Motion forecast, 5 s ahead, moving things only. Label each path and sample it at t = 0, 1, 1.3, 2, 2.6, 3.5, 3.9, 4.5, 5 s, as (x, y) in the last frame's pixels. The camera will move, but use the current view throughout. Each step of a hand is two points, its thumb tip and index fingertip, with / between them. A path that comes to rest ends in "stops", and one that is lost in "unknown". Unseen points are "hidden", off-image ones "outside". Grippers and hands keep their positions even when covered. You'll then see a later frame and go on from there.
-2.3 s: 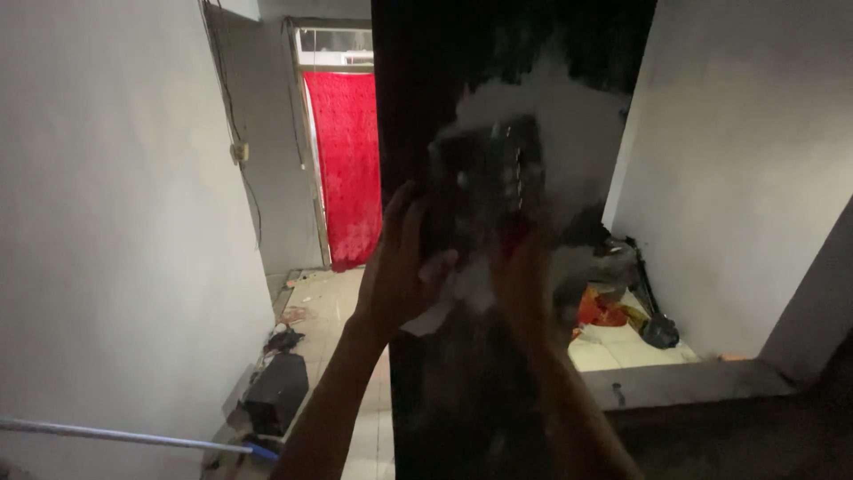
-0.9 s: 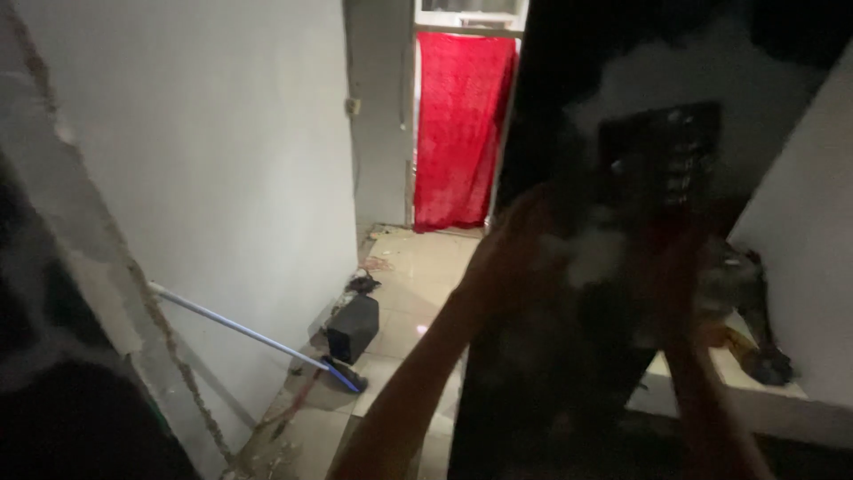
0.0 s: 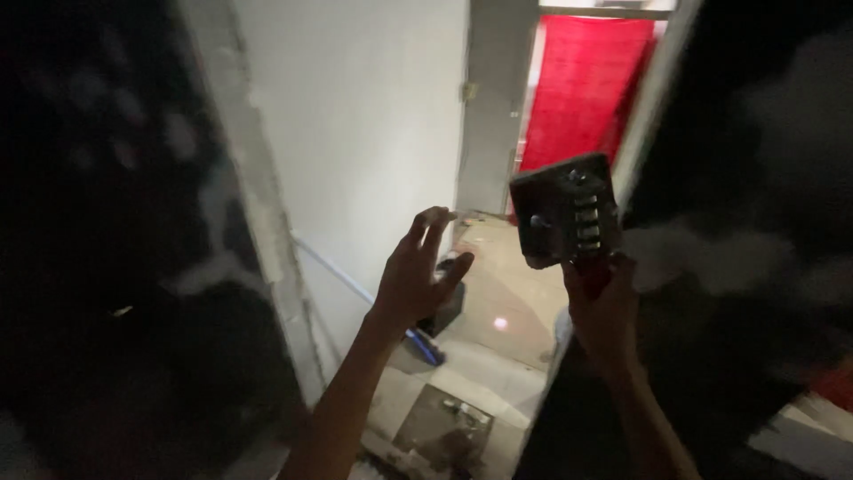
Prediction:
sanding block with red handle: (568, 213) (245, 266) (239, 255) (268, 205) (270, 177) (264, 212) (246, 119) (257, 186) (250, 178)
left hand: (472, 256)/(450, 211) (85, 340)/(54, 304) (78, 308)/(53, 275) (160, 217)/(141, 192) (188, 169)/(175, 149) (182, 147)/(182, 132) (183, 138)/(186, 121) (172, 139)/(191, 129) (171, 149)/(187, 143)
right hand: (564, 271)/(604, 254) (259, 307)/(292, 287) (249, 293)/(279, 280) (276, 236)/(297, 226) (280, 205)/(292, 200) (270, 235)/(283, 225) (259, 157)/(272, 152) (265, 212)/(278, 197) (259, 204)/(275, 190)

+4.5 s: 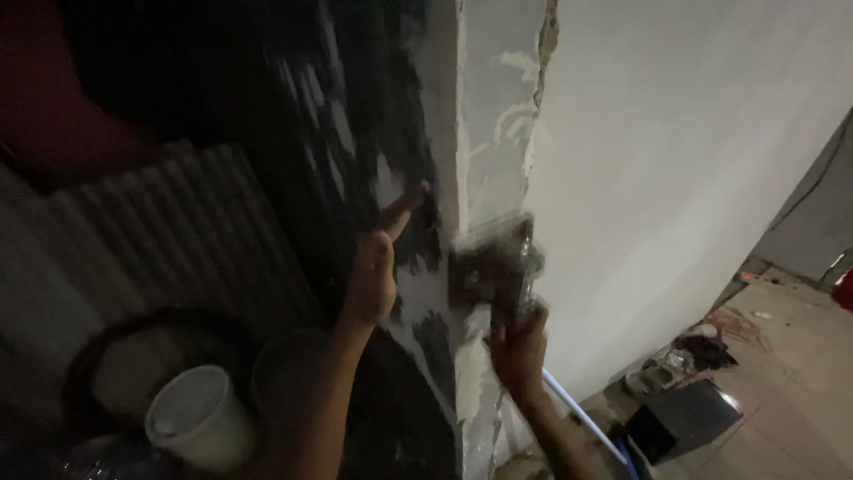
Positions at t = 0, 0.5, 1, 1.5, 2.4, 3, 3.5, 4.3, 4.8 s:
sanding block with red handle: (496, 269) (488, 258) (485, 151) (481, 324) (490, 303) (495, 245) (475, 213) (474, 184) (466, 334)
left hand: (380, 235)/(420, 192) (375, 239)/(406, 205) (375, 233)/(412, 201) (370, 248)/(404, 230) (388, 262)/(420, 240) (356, 251)/(414, 243) (335, 267)/(393, 266) (381, 292)/(390, 282) (403, 342)/(408, 291)
right hand: (498, 320)/(528, 302) (494, 310)/(528, 293) (494, 217)/(528, 207) (480, 362)/(507, 352) (485, 351)/(513, 341) (496, 291)/(524, 287) (486, 266)/(515, 257) (481, 250)/(514, 239) (467, 365)/(497, 355)

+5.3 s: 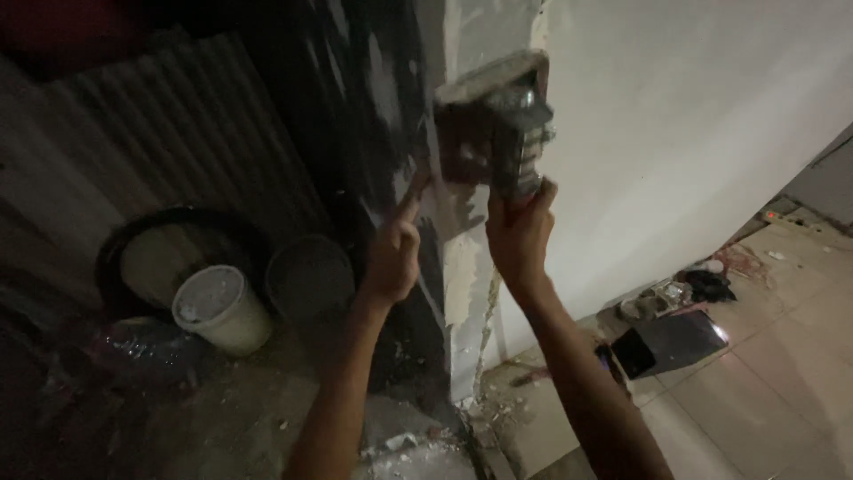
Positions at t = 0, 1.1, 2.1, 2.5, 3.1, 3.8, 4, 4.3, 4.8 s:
sanding block with red handle: (494, 129) (482, 279) (487, 275) (505, 208) (492, 251) (482, 291) (486, 217) (487, 248) (481, 260)
left hand: (404, 234)/(419, 185) (405, 304)/(417, 291) (404, 292)/(428, 267) (398, 284)/(421, 266) (406, 294)/(429, 265) (408, 306)/(429, 274) (393, 279)/(413, 248) (385, 283)/(415, 257) (391, 288)/(402, 254)
right hand: (497, 194)/(531, 182) (477, 308)/(502, 297) (480, 308)/(505, 298) (496, 254)/(527, 242) (485, 287)/(512, 280) (482, 320)/(505, 310) (484, 260)/(516, 250) (488, 289)/(517, 277) (484, 302)/(515, 292)

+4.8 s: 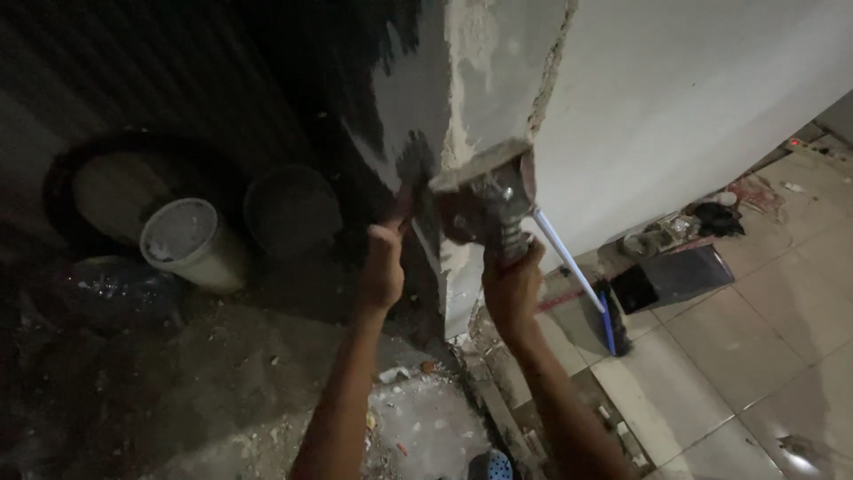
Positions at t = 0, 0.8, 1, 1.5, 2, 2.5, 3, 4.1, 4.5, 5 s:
sanding block with red handle: (488, 199) (516, 129) (510, 139) (508, 189) (494, 214) (518, 5) (496, 189) outside (475, 157) (480, 55)
left hand: (381, 234)/(394, 191) (372, 220)/(409, 175) (379, 229)/(409, 188) (405, 235)/(424, 196) (414, 246)/(431, 219) (355, 213)/(416, 115) (385, 213)/(418, 165) (353, 142)/(390, 104) (358, 180)/(406, 127) (367, 127)/(380, 70)
right hand: (489, 247)/(525, 237) (504, 195)/(543, 188) (503, 201)/(542, 186) (494, 226)/(519, 216) (493, 254)/(527, 245) (520, 116)/(570, 102) (490, 227)/(524, 215) (529, 90)/(568, 94) (479, 208)/(511, 198) (494, 139)/(527, 128)

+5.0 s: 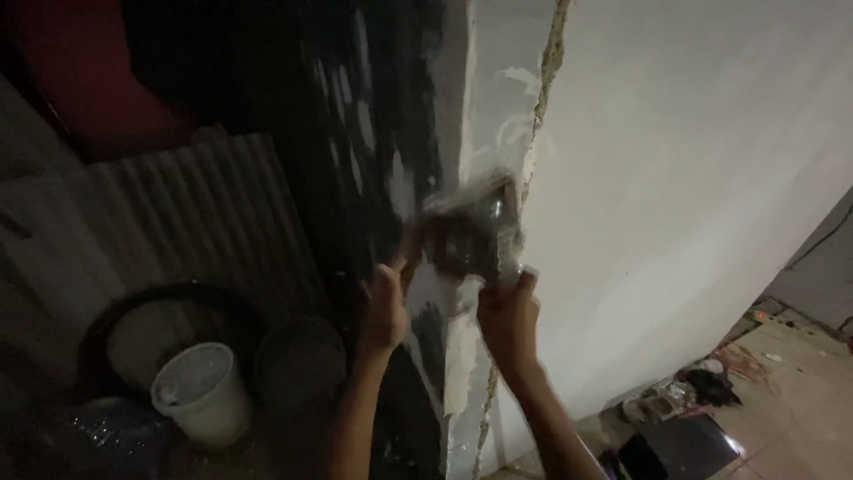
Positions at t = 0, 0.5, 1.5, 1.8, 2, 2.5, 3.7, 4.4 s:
sanding block with red handle: (473, 232) (484, 128) (514, 49) (490, 156) (502, 110) outside (539, 109) outside
left hand: (397, 275)/(407, 240) (380, 251)/(412, 221) (397, 126)/(435, 106) (407, 190)/(434, 160) (400, 156)/(430, 131) (413, 121)/(390, 76) (448, 165)/(470, 147) (434, 76)/(454, 43)
right hand: (487, 286)/(510, 278) (498, 202)/(527, 189) (533, 138)/(562, 125) (505, 219)/(534, 206) (527, 178)/(555, 170) outside (590, 154)/(623, 135) (626, 56)/(673, 32)

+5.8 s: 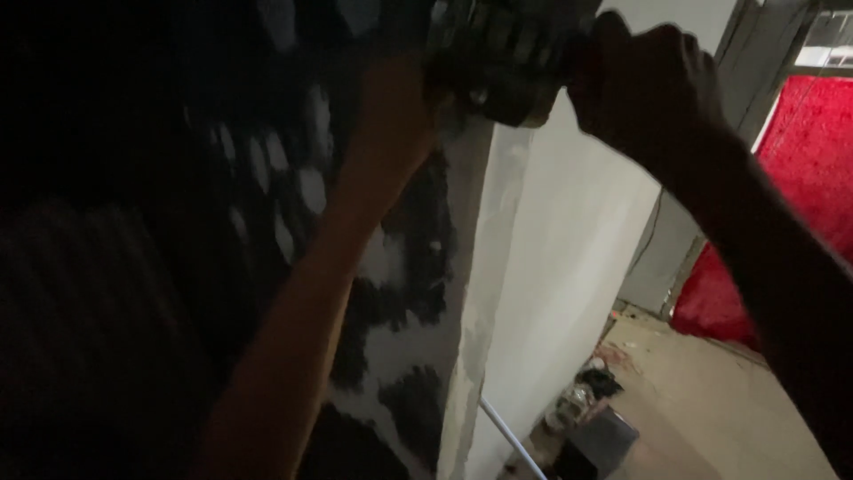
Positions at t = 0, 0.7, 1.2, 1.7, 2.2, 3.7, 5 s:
sanding block with red handle: (504, 51) (499, 70) (475, 261) (482, 194) (470, 254) (476, 237) (475, 275)
left hand: (446, 104)/(428, 85) (442, 125)/(426, 102) (424, 304)/(422, 288) (422, 245)/(418, 231) (423, 297)/(417, 279) (425, 286)/(414, 259) (446, 295)/(435, 268)
right hand: (563, 64)/(597, 64) (564, 77)/(589, 87) (522, 281)/(539, 279) (524, 220)/(545, 216) (515, 274)/(533, 273) (524, 256)/(536, 249) (501, 309)/(527, 303)

